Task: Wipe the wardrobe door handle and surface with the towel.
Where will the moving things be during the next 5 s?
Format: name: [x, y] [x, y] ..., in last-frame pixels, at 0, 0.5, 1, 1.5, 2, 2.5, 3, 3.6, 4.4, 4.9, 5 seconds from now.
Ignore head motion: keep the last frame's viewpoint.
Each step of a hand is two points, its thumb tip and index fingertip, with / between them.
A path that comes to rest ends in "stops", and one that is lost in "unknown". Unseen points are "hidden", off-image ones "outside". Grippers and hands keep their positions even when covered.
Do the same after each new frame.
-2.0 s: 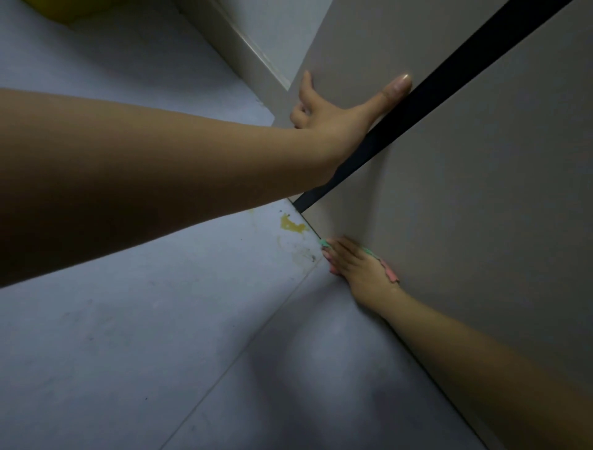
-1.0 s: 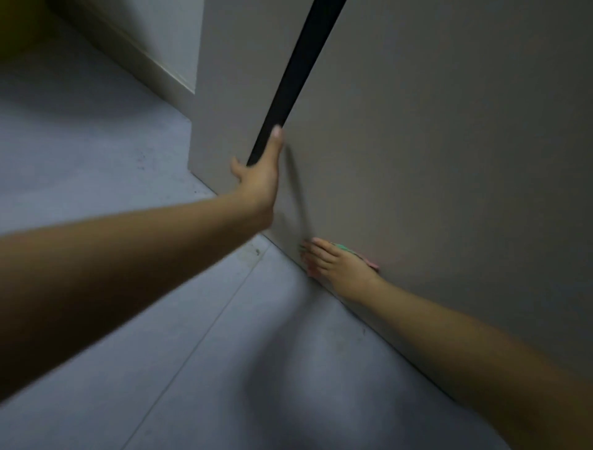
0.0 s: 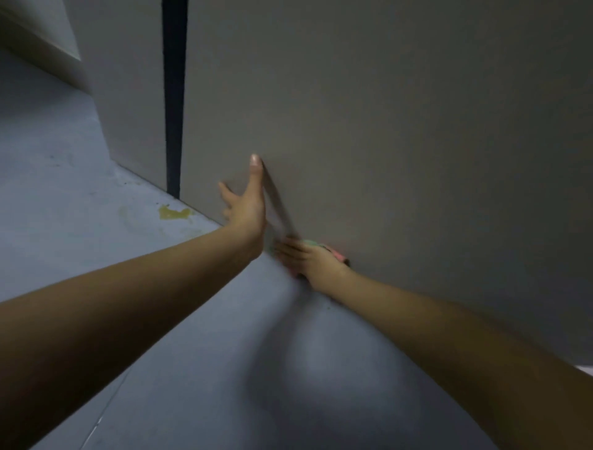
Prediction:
pink and green towel: [324, 252] [303, 249] [380, 224] [354, 213] [313, 150] [373, 112] [450, 264] [381, 289] [394, 306] [438, 311] [412, 307]
left hand: [257, 150]/[219, 179] [257, 152]/[221, 183] [255, 159]/[219, 185] [254, 157]/[235, 183] [248, 148]/[241, 166] [260, 149]/[252, 166] [297, 185]/[270, 201] [318, 199]/[276, 220] [336, 213]/[291, 231] [338, 210]/[303, 228] [338, 211]/[302, 229]

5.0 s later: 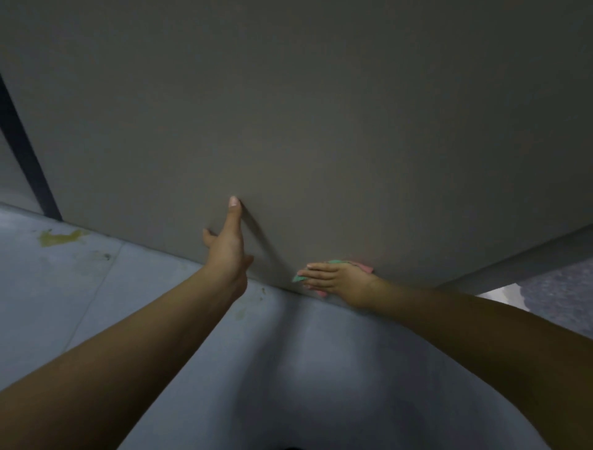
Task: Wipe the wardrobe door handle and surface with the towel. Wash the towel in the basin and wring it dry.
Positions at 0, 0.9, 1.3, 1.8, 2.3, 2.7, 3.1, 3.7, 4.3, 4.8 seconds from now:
pink and green towel: [333, 276] [351, 258] [401, 162] [315, 203] [384, 228] [188, 214] outside hidden hidden hidden
left hand: [234, 199]/[210, 226] [233, 199]/[211, 225] [232, 201]/[207, 228] [230, 198]/[219, 216] [232, 212]/[224, 228] [115, 188]/[158, 206] outside unknown
right hand: [323, 286]/[315, 290] [344, 258]/[315, 247] [377, 163]/[388, 108] [302, 201]/[279, 177] [379, 220]/[373, 192] [193, 197]/[192, 154] outside unknown

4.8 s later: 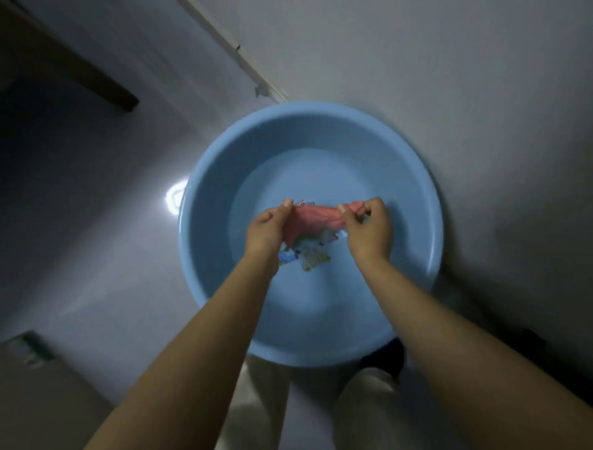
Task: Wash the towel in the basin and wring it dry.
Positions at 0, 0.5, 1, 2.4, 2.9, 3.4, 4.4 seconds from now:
pink and green towel: [318, 224] [309, 214] [307, 226] [296, 220] [319, 221] [304, 216] [299, 236]
left hand: [291, 202]/[293, 215] [288, 180]/[302, 202] [296, 191]/[311, 208] [284, 190]/[307, 215] [296, 191]/[307, 211] [295, 199]/[301, 217] [294, 202]/[307, 223]
right hand: [342, 205]/[356, 215] [335, 191]/[336, 198] [327, 183]/[312, 209] [311, 199]/[298, 209] [361, 201]/[355, 211] [299, 186]/[296, 214] [315, 192]/[305, 217]

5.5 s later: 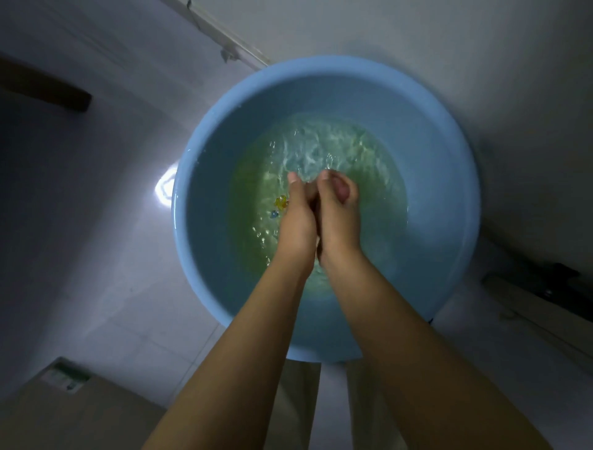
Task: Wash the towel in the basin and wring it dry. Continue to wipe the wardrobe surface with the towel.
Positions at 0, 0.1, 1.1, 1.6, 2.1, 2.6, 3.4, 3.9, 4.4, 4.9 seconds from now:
pink and green towel: [326, 197] [336, 198] [339, 228] [341, 239] [348, 240] hidden hidden hidden hidden hidden
left hand: [298, 169]/[350, 189] [305, 166]/[349, 173] [305, 162]/[317, 162] [302, 178]/[324, 176] [318, 207]/[361, 209] unknown
right hand: [317, 172]/[321, 170] [332, 179]/[330, 173] [324, 210]/[318, 185] [352, 176]/[346, 228] [359, 184]/[341, 226] unknown

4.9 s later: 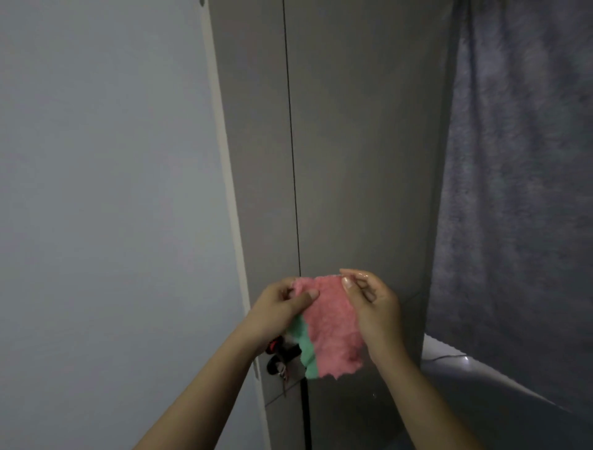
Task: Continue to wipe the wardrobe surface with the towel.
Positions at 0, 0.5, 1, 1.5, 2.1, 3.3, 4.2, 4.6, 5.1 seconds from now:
pink and green towel: [326, 327] [364, 236] [319, 129] [313, 52] outside outside outside outside [381, 7]
left hand: [316, 291]/[318, 295] [368, 196]/[371, 207] [329, 89]/[333, 101] [270, 15]/[276, 4] outside outside outside outside outside
right hand: [344, 278]/[341, 273] [375, 218]/[381, 193] [319, 124]/[336, 96] [300, 34]/[298, 1] outside outside outside outside outside

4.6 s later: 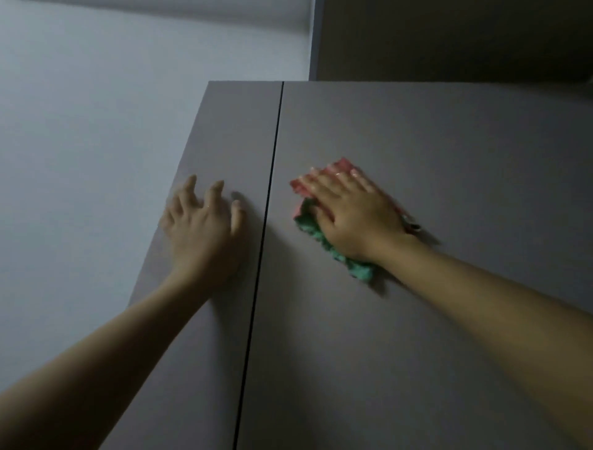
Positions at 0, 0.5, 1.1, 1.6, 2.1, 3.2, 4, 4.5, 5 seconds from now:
pink and green towel: [347, 218] [484, 211] outside outside outside outside outside outside [577, 326]
left hand: [238, 197]/[219, 178] [409, 200]/[372, 171] [591, 223]/[536, 192] [586, 225]/[529, 198] [585, 225]/[526, 197] outside/[552, 249] outside/[543, 254] [463, 328]/[421, 283] [466, 319]/[418, 272]
right hand: [314, 204]/[304, 169] [458, 193]/[435, 163] outside outside outside outside outside outside/[570, 292] [524, 305]/[500, 260]

